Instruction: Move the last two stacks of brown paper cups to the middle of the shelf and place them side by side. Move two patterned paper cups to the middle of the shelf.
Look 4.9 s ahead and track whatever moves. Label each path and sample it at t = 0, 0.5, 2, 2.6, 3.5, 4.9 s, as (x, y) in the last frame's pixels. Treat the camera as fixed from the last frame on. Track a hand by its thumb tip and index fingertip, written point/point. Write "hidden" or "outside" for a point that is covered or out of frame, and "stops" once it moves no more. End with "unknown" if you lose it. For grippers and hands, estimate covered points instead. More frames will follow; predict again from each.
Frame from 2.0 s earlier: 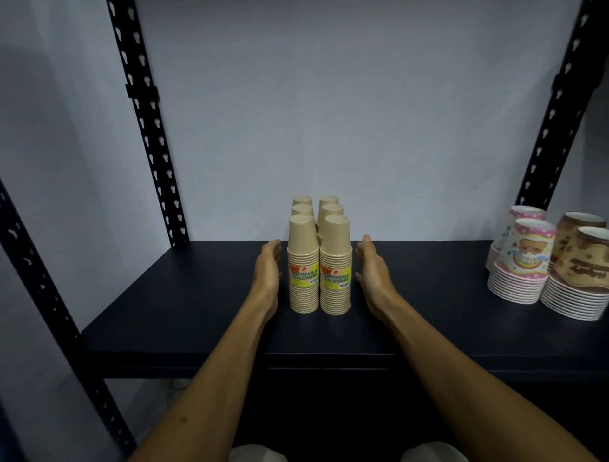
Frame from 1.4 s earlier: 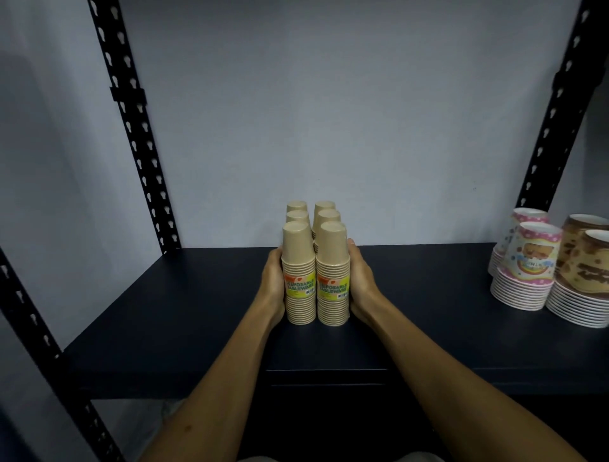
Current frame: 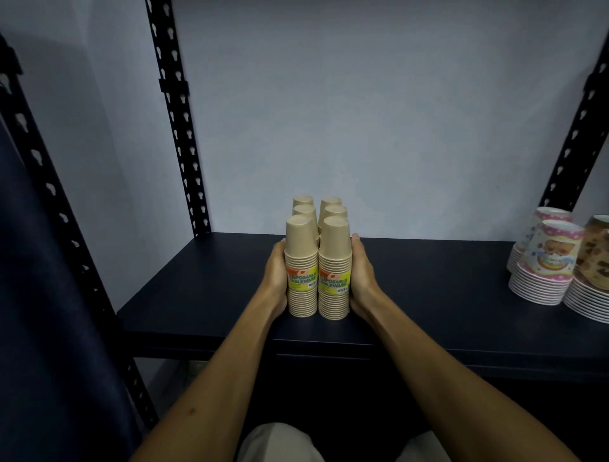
left hand: (292, 241)/(313, 252) (292, 241)/(315, 250) (310, 291)/(292, 271) (305, 291)/(293, 272) (303, 289)/(293, 269) (509, 302)/(499, 288)
right hand: (352, 236)/(323, 247) (349, 228)/(319, 239) (328, 292)/(344, 270) (336, 293)/(342, 271) (334, 294)/(342, 272) (593, 312)/(604, 301)

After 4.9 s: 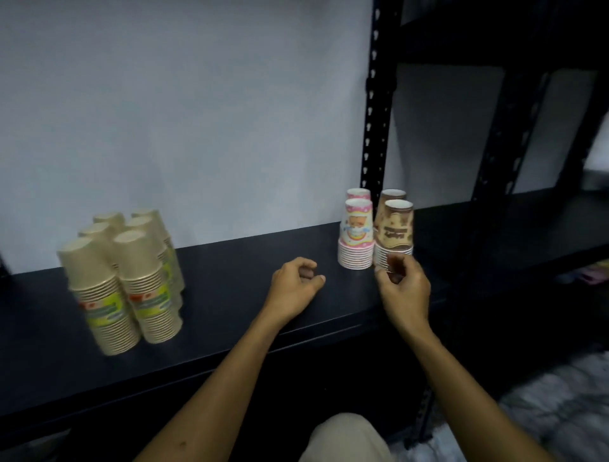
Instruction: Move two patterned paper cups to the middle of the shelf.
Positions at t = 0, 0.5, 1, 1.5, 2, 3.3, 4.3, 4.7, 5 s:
pink bear-patterned paper cup stack: (357, 233) (353, 233) (281, 240) (216, 246) (216, 247) (215, 246) (214, 239) stops
brown Happy Birthday paper cup stack: (395, 235) (390, 236) (319, 238) (254, 239) (253, 241) (249, 242) (254, 235) stops
pink bear-patterned paper cup stack: (357, 197) (357, 197) (357, 197) (357, 197) (357, 197) (357, 197) (357, 197) (357, 197) (356, 217)
brown Happy Birthday paper cup stack: (389, 199) (389, 199) (389, 199) (389, 199) (389, 199) (389, 199) (389, 199) (389, 199) (390, 215)
left hand: (323, 277)/(318, 266) (363, 259)/(341, 234) (296, 261)/(270, 247) (233, 267)/(201, 259) (230, 267)/(204, 263) (229, 268)/(199, 258) (312, 270)/(298, 252) (341, 245)/(325, 232) (361, 237)/(330, 215)
right hand: (378, 269)/(384, 258) (385, 256)/(402, 233) (317, 258)/(327, 235) (258, 255)/(262, 231) (259, 260)/(262, 234) (257, 260)/(261, 232) (340, 260)/(348, 243) (380, 240)/(413, 222) (374, 243)/(399, 219)

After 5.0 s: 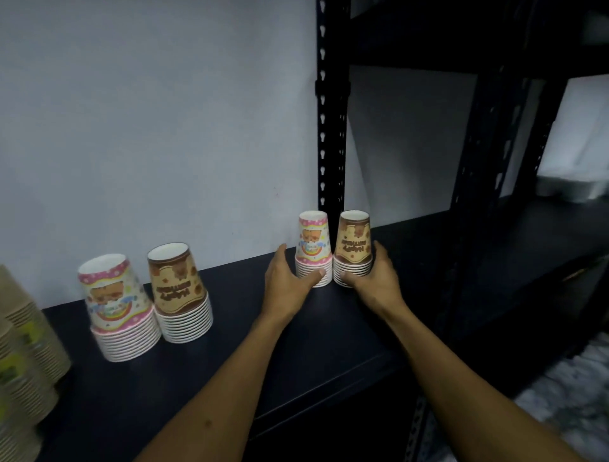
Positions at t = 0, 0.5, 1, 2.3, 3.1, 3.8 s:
pink bear-patterned paper cup stack: (313, 248) (307, 251) (270, 289) (110, 347) (107, 346) (99, 352)
brown Happy Birthday paper cup stack: (353, 248) (347, 250) (320, 285) (183, 325) (178, 328) (176, 328)
left hand: (322, 270)/(283, 243) (317, 276)/(297, 254) (286, 318)/(255, 296) (136, 389)/(86, 372) (131, 384)/(83, 371) (116, 405)/(58, 388)
right hand: (338, 277)/(366, 244) (339, 280)/(360, 249) (312, 321)/(333, 281) (191, 374)/(208, 313) (185, 377)/(202, 318) (183, 383)/(205, 320)

